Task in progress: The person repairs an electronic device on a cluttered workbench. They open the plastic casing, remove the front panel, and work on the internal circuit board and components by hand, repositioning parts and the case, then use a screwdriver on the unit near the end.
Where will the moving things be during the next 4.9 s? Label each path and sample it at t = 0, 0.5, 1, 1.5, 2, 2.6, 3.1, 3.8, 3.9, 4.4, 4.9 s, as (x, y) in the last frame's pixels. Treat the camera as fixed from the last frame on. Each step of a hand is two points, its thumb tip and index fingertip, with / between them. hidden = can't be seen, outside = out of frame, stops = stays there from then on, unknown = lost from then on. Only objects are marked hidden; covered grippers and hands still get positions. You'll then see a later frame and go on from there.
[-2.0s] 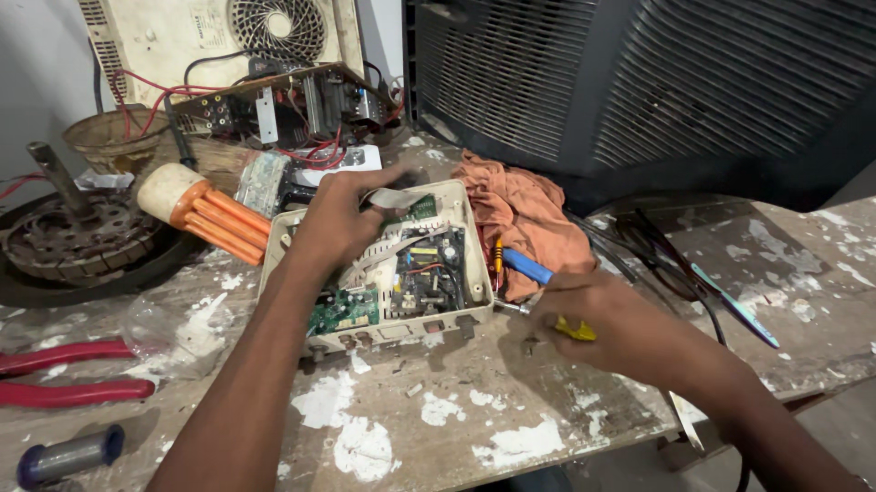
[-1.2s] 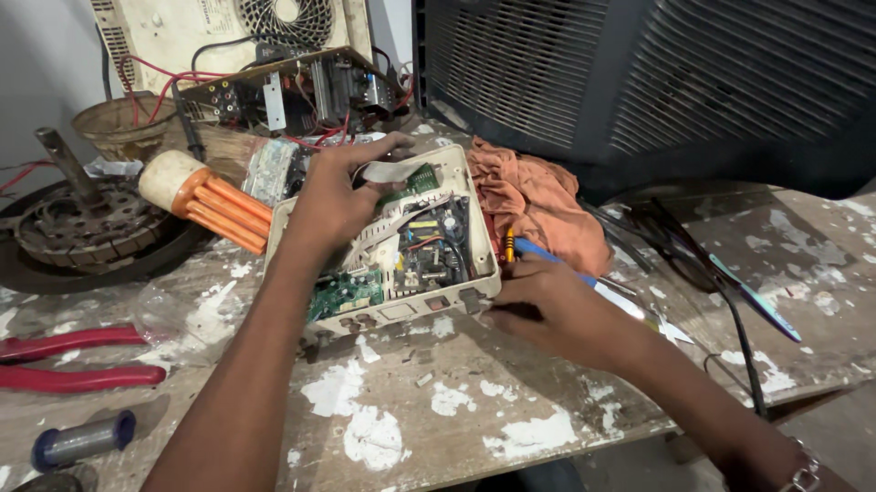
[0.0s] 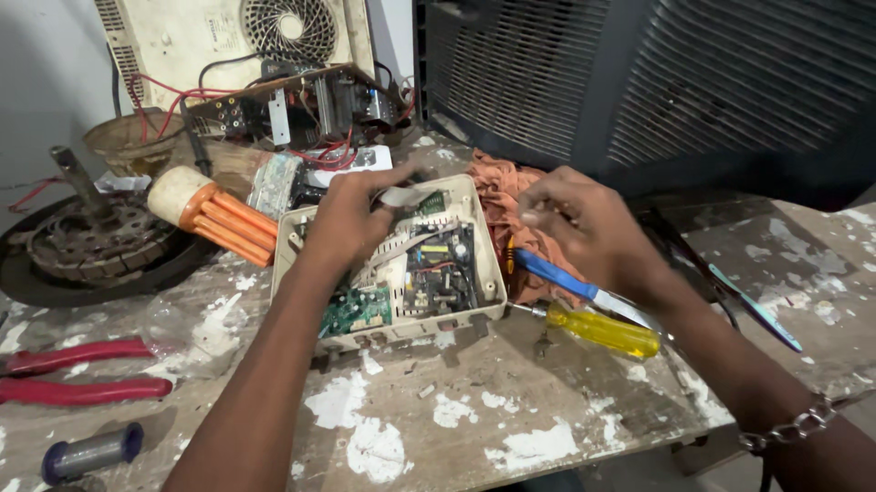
open cream plastic device casing: (390, 262) (396, 282) (401, 280) (404, 280) stops
dark power supply circuit board: (438, 272) (443, 289) stops
left hand: (396, 204)/(420, 161) (411, 234)/(443, 193) (414, 230)/(437, 198) (418, 230)/(429, 198) (414, 232)/(428, 199) (418, 233)/(428, 196) (414, 232)/(433, 198) (411, 233)/(433, 202) (414, 235)/(433, 201) (416, 236)/(435, 200) (413, 237)/(429, 208)
right hand: (526, 220)/(521, 211) (460, 234)/(454, 219) (446, 249)/(432, 235) (440, 239)/(413, 232) (443, 240)/(418, 231) (452, 239)/(427, 241) (452, 245)/(428, 241) stops

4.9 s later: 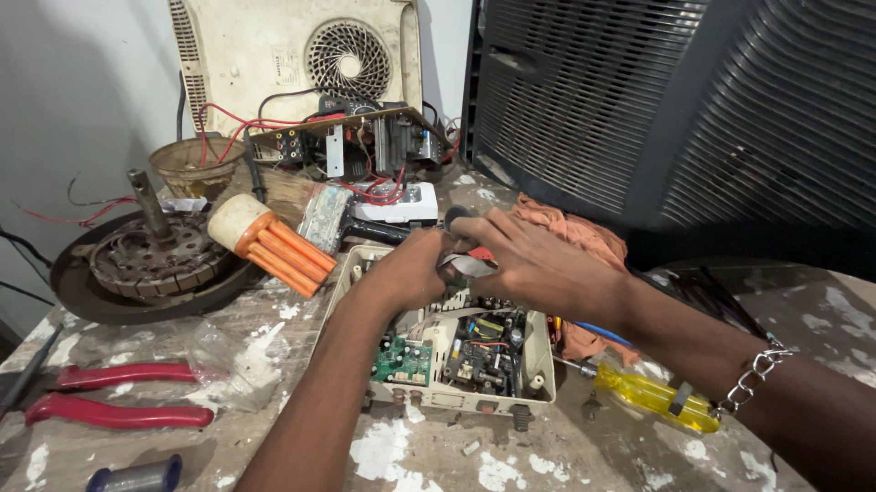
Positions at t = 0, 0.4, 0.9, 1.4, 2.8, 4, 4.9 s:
left hand: (449, 279)/(467, 251) (448, 278)/(472, 249) (445, 280)/(472, 253) (445, 277)/(464, 248) (447, 277)/(461, 251) (452, 276)/(473, 251) (449, 274)/(481, 238)
right hand: (490, 296)/(465, 286) (487, 299)/(469, 290) (476, 294)/(463, 256) (482, 296)/(481, 283) (495, 298)/(475, 284) (506, 306)/(494, 293) (516, 293)/(509, 280)

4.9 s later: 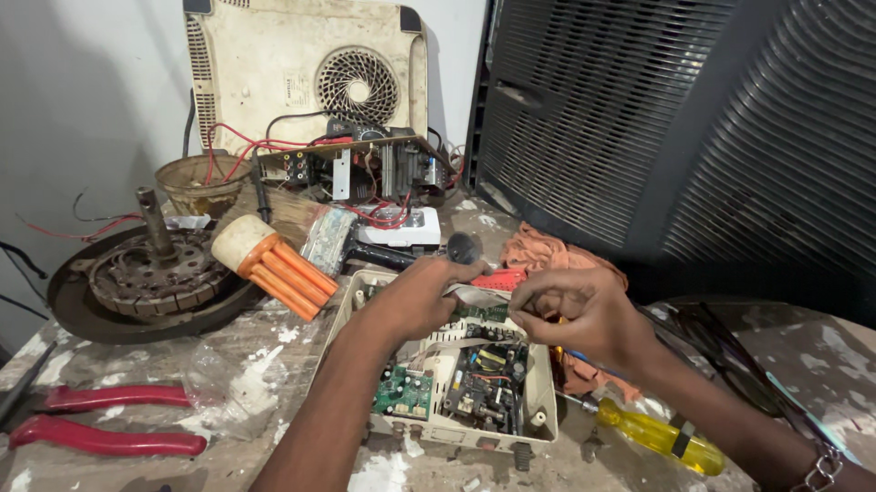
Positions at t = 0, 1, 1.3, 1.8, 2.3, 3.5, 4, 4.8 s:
right hand: (519, 323)/(511, 310) (500, 338)/(489, 321) (500, 340)/(487, 317) (501, 341)/(486, 320) (501, 338)/(485, 320) (509, 315)/(498, 295) (514, 320)/(498, 301) (498, 332)/(476, 321)

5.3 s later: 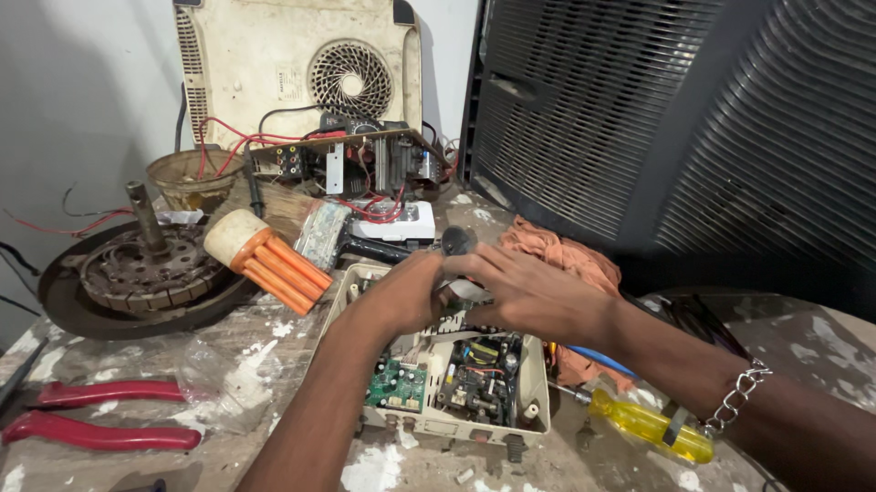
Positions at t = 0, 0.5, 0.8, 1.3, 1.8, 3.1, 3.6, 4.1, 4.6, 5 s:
left hand: (440, 296)/(475, 270) (437, 302)/(464, 285) (439, 295)/(459, 278) (444, 301)/(445, 281) (442, 305)/(445, 280) (448, 302)/(438, 282) (445, 299)/(440, 280) (443, 301)/(441, 284) (443, 304)/(461, 279) (450, 313)/(466, 285)
right hand: (478, 327)/(458, 314) (491, 321)/(474, 313) (496, 320)/(471, 312) (481, 320)/(460, 314) (475, 323)/(457, 312) (480, 323)/(472, 317) (474, 322)/(467, 309) (480, 325)/(460, 319) (470, 324)/(464, 306) (477, 327)/(470, 317)

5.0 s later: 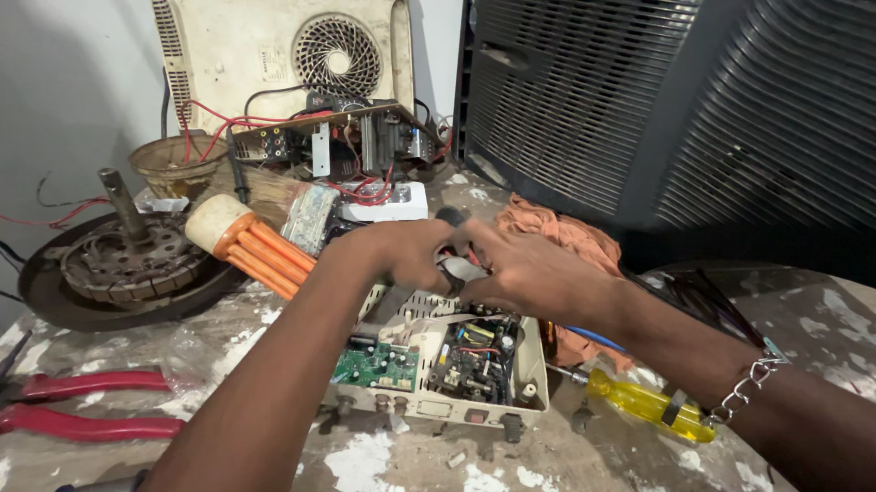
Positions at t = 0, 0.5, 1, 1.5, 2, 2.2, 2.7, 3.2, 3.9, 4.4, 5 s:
left hand: (444, 294)/(460, 266) (453, 294)/(473, 263) (449, 286)/(468, 265) (442, 280)/(474, 261) (437, 279)/(469, 260) (443, 280)/(472, 259) (445, 282)/(474, 263) (448, 284)/(471, 262) (447, 282)/(480, 251) (450, 285)/(484, 250) (444, 280)/(481, 243)
right hand: (470, 308)/(464, 298) (471, 302)/(457, 278) (483, 310)/(467, 304) (484, 309)/(463, 301) (480, 303)/(464, 299) (479, 304)/(465, 299) (483, 306)/(463, 301) (486, 309)/(477, 305) (500, 314)/(473, 298) stops

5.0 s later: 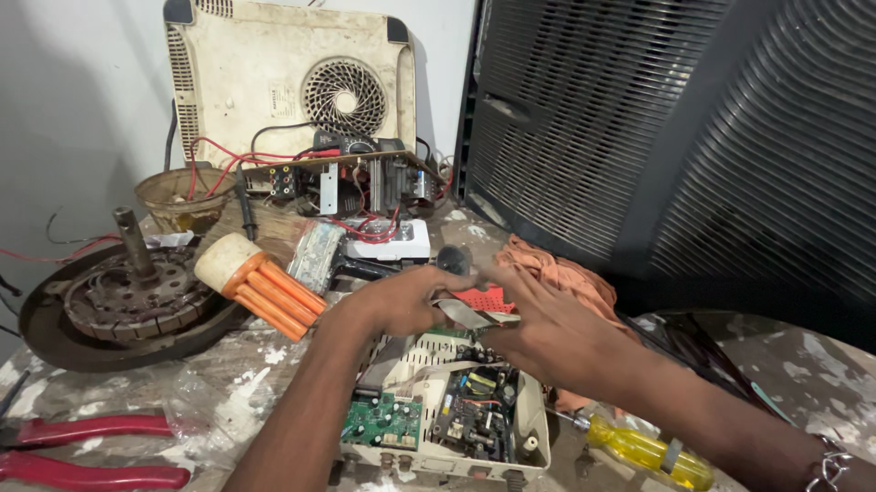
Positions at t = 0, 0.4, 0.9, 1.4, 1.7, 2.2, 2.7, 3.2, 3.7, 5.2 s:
left hand: (446, 322)/(482, 285) (449, 325)/(479, 290) (447, 324)/(477, 286) (454, 328)/(474, 304) (450, 330)/(464, 307) (441, 323)/(480, 296) (453, 325)/(488, 283) (451, 325)/(485, 283) stops
right hand: (507, 362)/(482, 345) (508, 357)/(473, 344) (504, 359)/(480, 347) (493, 352)/(486, 348) (486, 352)/(496, 350) (491, 354)/(484, 341) (503, 403)/(488, 383) (500, 410)/(495, 393) (505, 405)/(500, 392) (500, 399)/(501, 385)

